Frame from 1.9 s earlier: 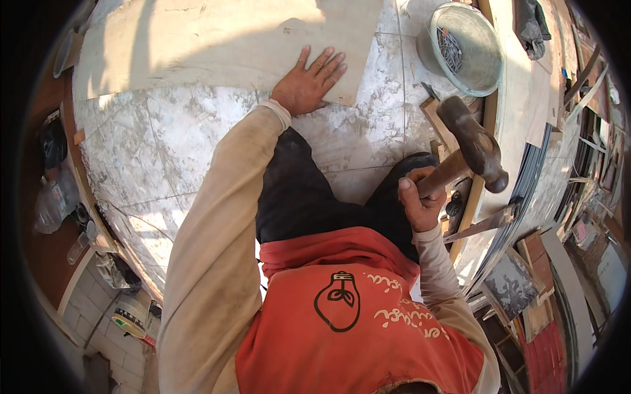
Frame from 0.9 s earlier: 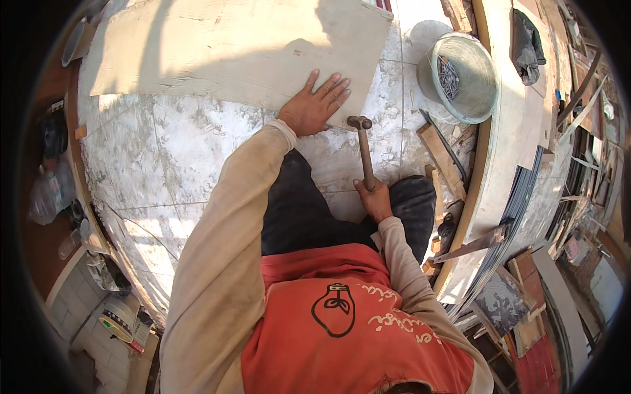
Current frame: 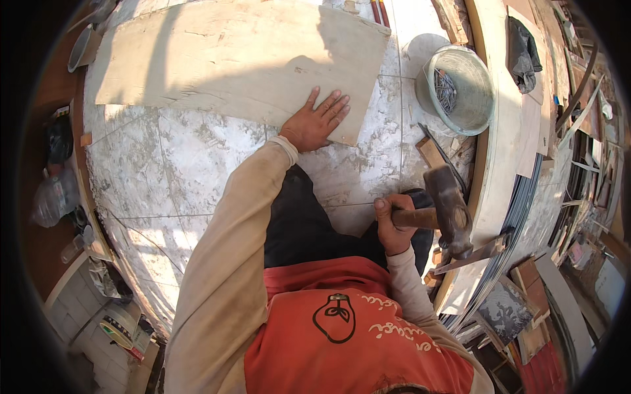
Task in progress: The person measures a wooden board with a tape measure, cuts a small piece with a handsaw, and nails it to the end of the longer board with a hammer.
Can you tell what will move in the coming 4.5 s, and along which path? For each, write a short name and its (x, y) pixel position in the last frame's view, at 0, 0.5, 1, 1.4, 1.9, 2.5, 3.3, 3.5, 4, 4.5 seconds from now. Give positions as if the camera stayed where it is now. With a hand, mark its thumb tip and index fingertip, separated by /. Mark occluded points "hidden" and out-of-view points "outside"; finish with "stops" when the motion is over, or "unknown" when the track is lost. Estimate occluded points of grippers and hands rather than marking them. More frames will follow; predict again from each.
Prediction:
hammer with wooden handle: (434, 215) (357, 165) (427, 168) (424, 230) (405, 234) (406, 248) stops
tape measure with yellow blade: (447, 238) (447, 238) (447, 238) (447, 238) (447, 238) (447, 238) (441, 229) (441, 229) (418, 254) (399, 255)
right hand: (371, 196)/(375, 200) (360, 193)/(370, 196) (403, 202)/(406, 203) (413, 247)/(414, 243) (373, 267)/(379, 263) (435, 261)/(430, 261) (436, 221)/(437, 230) (436, 221)/(435, 228) (412, 239)/(427, 234) (394, 233)/(402, 214)

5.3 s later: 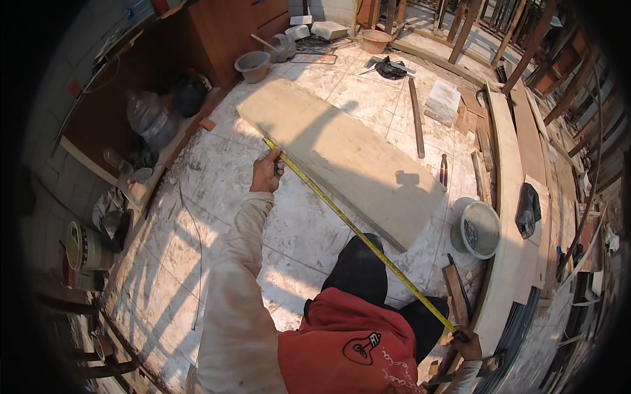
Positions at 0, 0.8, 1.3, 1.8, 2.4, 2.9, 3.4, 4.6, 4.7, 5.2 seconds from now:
tape measure with yellow blade: (458, 335) (456, 321) (444, 296) (447, 292) (463, 271) (456, 262) (455, 257) (452, 272) (449, 279) (430, 306)
left hand: (278, 149)/(279, 153) (310, 152)/(313, 155) (327, 163)/(328, 165) (333, 168)/(335, 171) (324, 233)/(329, 236) (289, 279)/(292, 280) (286, 279)/(289, 281) (324, 244)/(325, 244) (325, 235)/(326, 235) (310, 181)/(316, 186)
right hand: (450, 343)/(455, 329) (450, 326)/(456, 314) (437, 300)/(443, 291) (442, 297)/(447, 289) (456, 275)/(460, 266) (450, 264)/(452, 257) (447, 258)/(451, 252) (446, 274)/(447, 268) (443, 280)/(443, 272) (425, 307)/(430, 294)

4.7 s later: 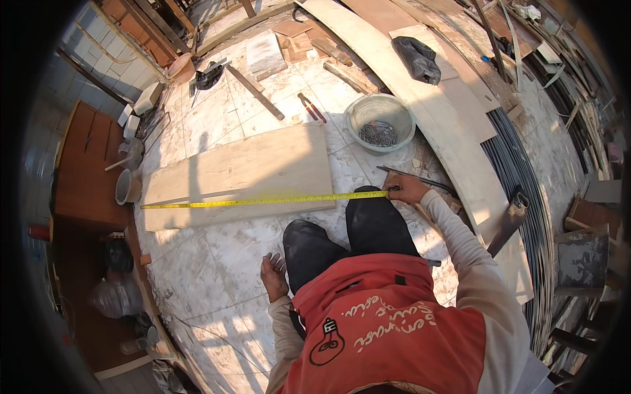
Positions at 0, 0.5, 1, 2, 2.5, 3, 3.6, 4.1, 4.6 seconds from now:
rectangular plywood board: (240, 179) (240, 179) (240, 179) (240, 179) (240, 179) (238, 187) (237, 209) (230, 274) (224, 285)
tape measure with yellow blade: (392, 192) (395, 233) (371, 239) (407, 240) hidden hidden hidden hidden hidden
left hand: (267, 257)/(272, 253) (219, 234)/(228, 232) (287, 219)/(300, 217) (312, 231)/(316, 231) (314, 226)/(319, 227) (304, 224)/(311, 225) (233, 283)/(244, 258) (225, 354)/(234, 336) (236, 360)/(250, 351)
right hand: (390, 196)/(386, 188) (390, 239)/(385, 223) (364, 245)/(364, 222) (402, 245)/(404, 236) (351, 178)/(354, 176) (332, 189)/(331, 193) (303, 277)/(290, 275) (265, 250)/(262, 261) (289, 314)/(283, 307)

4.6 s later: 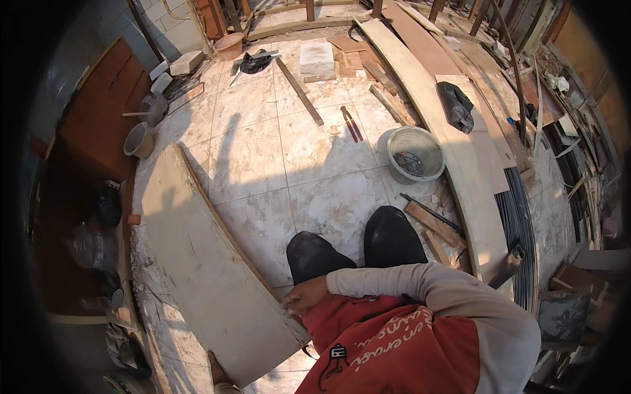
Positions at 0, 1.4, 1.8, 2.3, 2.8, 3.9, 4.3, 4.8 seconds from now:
rectangular plywood board: (212, 271) (227, 268) (245, 297) (236, 289) (232, 284) (245, 264) (243, 275) (243, 275)
short weathered timber block: (390, 105) (390, 105) (390, 105) (390, 105) (390, 105) (390, 105) (389, 103) (375, 100)
left hand: (209, 351)/(225, 345) (311, 368)/(296, 374) outside (256, 256)/(232, 257) (261, 255)/(236, 253) (290, 295)/(273, 270) (287, 305)/(268, 283) (281, 273)/(267, 266)
right hand: (291, 315)/(282, 307) (267, 252)/(274, 248) (269, 248)/(273, 245) (239, 205)/(244, 196) (216, 188)/(213, 176) (321, 204)/(324, 194) (395, 126)/(401, 115) (385, 116)/(383, 119)

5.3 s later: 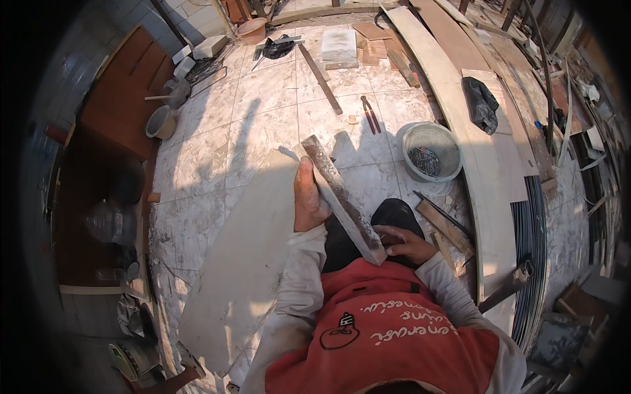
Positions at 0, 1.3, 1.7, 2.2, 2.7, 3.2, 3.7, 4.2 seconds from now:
short weathered timber block: (342, 200) (341, 209) (340, 209) (357, 207) (354, 207) (312, 233) (304, 208) (342, 200)
thin wood veneer strip: hidden hidden hidden (375, 210) (370, 211) (485, 217) (483, 232) (483, 232)
left hand: (300, 158)/(323, 149) (340, 156)/(338, 161) (326, 149)/(331, 159) (362, 150)/(363, 163) (356, 148)/(358, 160) (245, 203)/(260, 204) (238, 184)/(247, 188) (272, 168)/(290, 171)
right hand: (392, 248)/(376, 227) (348, 209)/(355, 188) (343, 203)/(343, 193) (383, 183)/(370, 195) (374, 189)/(369, 189) (491, 209)/(486, 208) (427, 267)/(433, 258) (403, 229)/(412, 220)

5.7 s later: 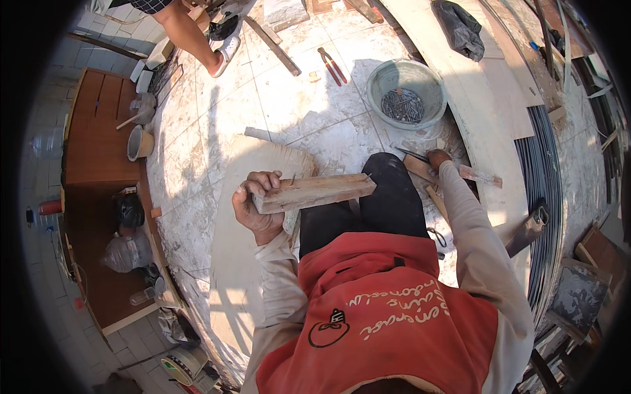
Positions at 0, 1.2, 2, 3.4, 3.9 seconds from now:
short weathered timber block: (315, 192) (248, 214) (251, 212) (244, 214) (231, 227)
dark metal crowbar: (422, 158) (479, 191) (368, 191) (293, 231) (269, 241)
left hand: (231, 206)/(254, 209) (202, 207)/(214, 210) (207, 200)/(218, 202) (208, 200)/(225, 199) (199, 229)/(212, 224)
right hand: (415, 162)/(417, 160) (466, 198)/(463, 201) (403, 234)/(394, 225) (358, 254)/(347, 230) (328, 270)/(306, 244)

